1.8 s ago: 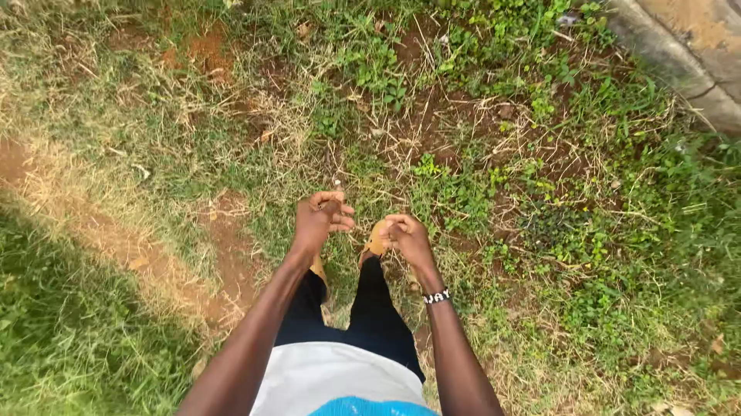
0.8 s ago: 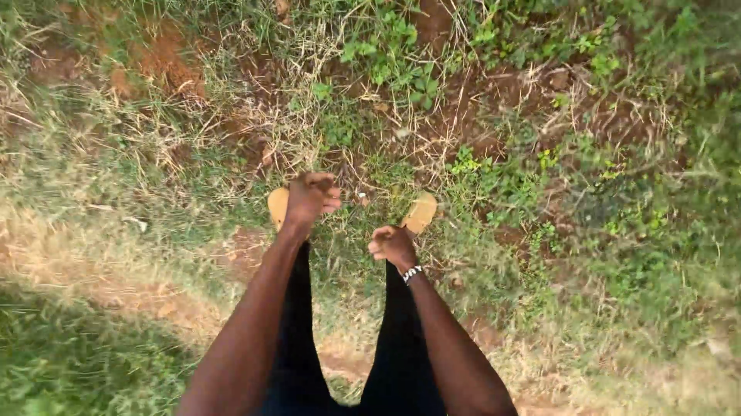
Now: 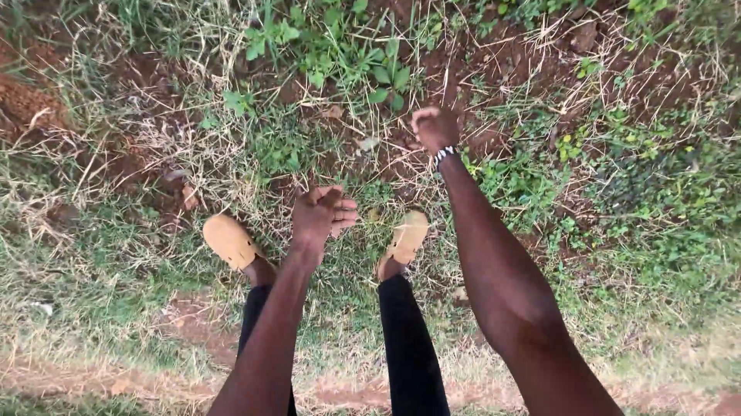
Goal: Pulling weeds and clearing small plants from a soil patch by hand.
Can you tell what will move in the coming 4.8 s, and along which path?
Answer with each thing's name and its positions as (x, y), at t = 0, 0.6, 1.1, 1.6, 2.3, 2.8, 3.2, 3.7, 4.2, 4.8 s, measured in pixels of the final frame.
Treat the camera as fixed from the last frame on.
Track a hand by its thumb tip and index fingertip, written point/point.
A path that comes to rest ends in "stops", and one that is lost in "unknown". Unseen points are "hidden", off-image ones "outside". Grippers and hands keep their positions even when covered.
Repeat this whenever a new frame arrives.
left hand: (334, 191)/(343, 188) (329, 188)/(339, 188) (334, 184)/(342, 185) (322, 188)/(328, 185) (377, 190)/(387, 186) (371, 222)/(381, 223) (359, 243)/(367, 239) (377, 235)/(386, 235) stops
right hand: (420, 126)/(411, 121) (420, 108)/(416, 97) (411, 110)/(406, 113) (402, 139)/(402, 146) (422, 58)/(410, 43) (422, 36)/(424, 53) (352, 93)/(347, 97) (433, 46)/(425, 28) (457, 58)/(464, 51) (454, 51)/(472, 32)

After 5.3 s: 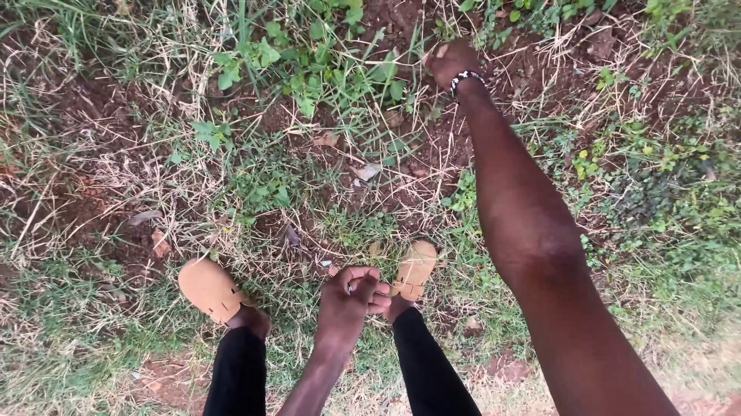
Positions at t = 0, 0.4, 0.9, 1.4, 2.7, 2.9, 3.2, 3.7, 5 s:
bunch of grass and weeds with roots: hidden hidden hidden hidden hidden hidden (310, 138) (326, 136) (306, 142)
left hand: (371, 274)/(379, 273) (373, 273)/(381, 272) (364, 267)/(371, 267) (348, 262)/(355, 261) (346, 295)/(352, 292) (351, 247)/(348, 247) (307, 231)/(313, 228) (336, 299)/(344, 296) (317, 290)/(322, 286)
right hand: (429, 52)/(443, 53) (440, 50)/(443, 61) (433, 53)/(439, 40) (438, 59)/(441, 50) (386, 212)/(392, 185) (358, 208)/(363, 178) (313, 140)/(309, 128) (314, 143)/(337, 119) (303, 112)/(309, 110)

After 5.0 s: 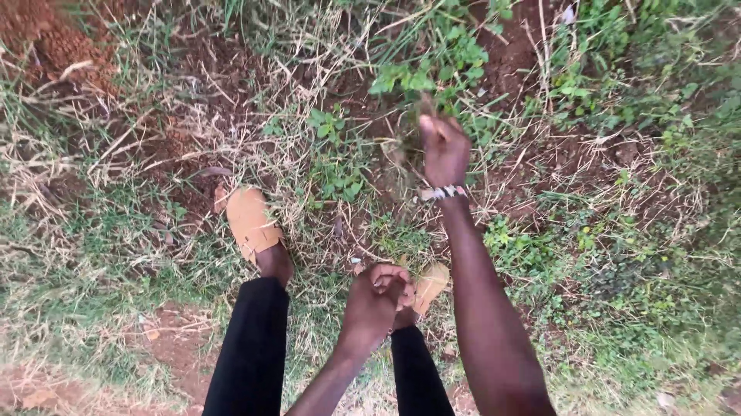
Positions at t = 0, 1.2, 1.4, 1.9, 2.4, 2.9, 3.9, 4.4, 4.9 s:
bunch of grass and weeds with roots: (411, 144) (404, 246) (404, 251) (395, 247) (394, 234) (428, 259) (382, 248) stops
left hand: (401, 278)/(406, 276) (406, 246)/(411, 230) (404, 257)/(413, 231) (405, 240)/(405, 219) (399, 248)/(401, 232) (436, 262)/(439, 246) (381, 242)/(381, 226) (381, 242)/(381, 224) (384, 241)/(394, 237)
right hand: (423, 119)/(423, 118) (473, 218)/(471, 192) (437, 220)/(428, 201) (433, 160)/(429, 154) (415, 133)/(408, 123) (409, 143)/(417, 136) (467, 182)/(447, 175) (401, 250)/(397, 247) (435, 180)/(431, 167)

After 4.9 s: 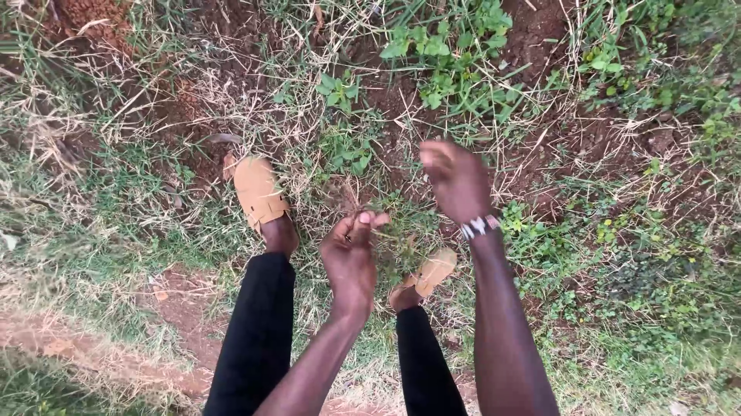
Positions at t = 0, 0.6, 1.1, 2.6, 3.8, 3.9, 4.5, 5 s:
bunch of grass and weeds with roots: (368, 222) (366, 220) (347, 219) (354, 214) (372, 230) (379, 230) (419, 245) (467, 250)
left hand: (368, 219)/(379, 217) (364, 221)/(372, 212) (353, 217)/(363, 214) (358, 223)/(365, 218) (378, 229)/(383, 228) (386, 229)/(391, 229) (418, 243)/(425, 243) (474, 257)/(478, 261)
right hand: (425, 160)/(422, 147) (373, 112)/(385, 108) (374, 143)/(387, 126) (378, 229)/(374, 219) (438, 267)/(440, 253) (439, 260)/(440, 246) (431, 290)/(435, 300) (470, 300)/(467, 299)

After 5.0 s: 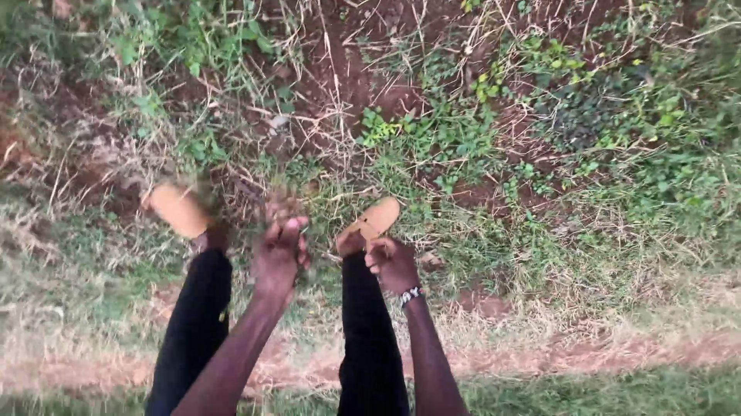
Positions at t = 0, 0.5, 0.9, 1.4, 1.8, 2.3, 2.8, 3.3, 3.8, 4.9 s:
bunch of grass and weeds with roots: (284, 220) (302, 233) (299, 218) (307, 213) (316, 231) (306, 221) (298, 219) (285, 208) (288, 203) (277, 211)
left hand: (295, 222)/(307, 223) (294, 229)/(322, 227) (294, 219)/(315, 223) (317, 220)/(325, 211) (320, 238)/(334, 229) (308, 227)/(321, 219) (304, 220)/(316, 214) (284, 208)/(297, 198) (293, 202)/(306, 191) (281, 210)/(296, 199)
right hand: (370, 249)/(369, 248) (383, 225)/(379, 227) (369, 218)/(367, 220) (375, 216)/(374, 213) (376, 152)/(375, 158) (361, 169)/(354, 134) (375, 133)/(369, 132) (364, 145)/(376, 140) (368, 155)/(372, 155) (366, 150)/(373, 140)

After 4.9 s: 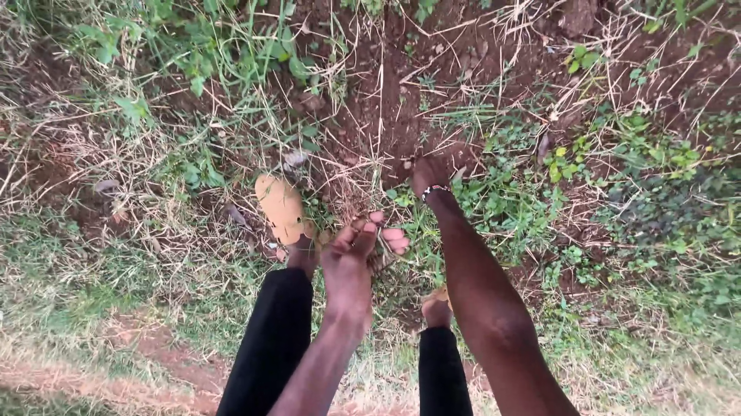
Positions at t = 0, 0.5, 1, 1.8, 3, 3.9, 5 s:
bunch of grass and weeds with roots: (361, 225) (362, 224) (355, 217) (378, 239) (380, 237) (383, 217) (365, 237)
left hand: (367, 225)/(382, 217) (366, 223)/(382, 215) (356, 215)/(370, 206) (380, 222)/(392, 223) (392, 229)/(392, 250) (395, 209)/(412, 216) (359, 219)/(370, 215)
right hand: (412, 178)/(420, 169) (416, 176)/(422, 172) (431, 196)/(422, 193) (393, 263)/(399, 243) (424, 167)/(427, 171) (420, 223)/(418, 226) (432, 166)/(429, 170)

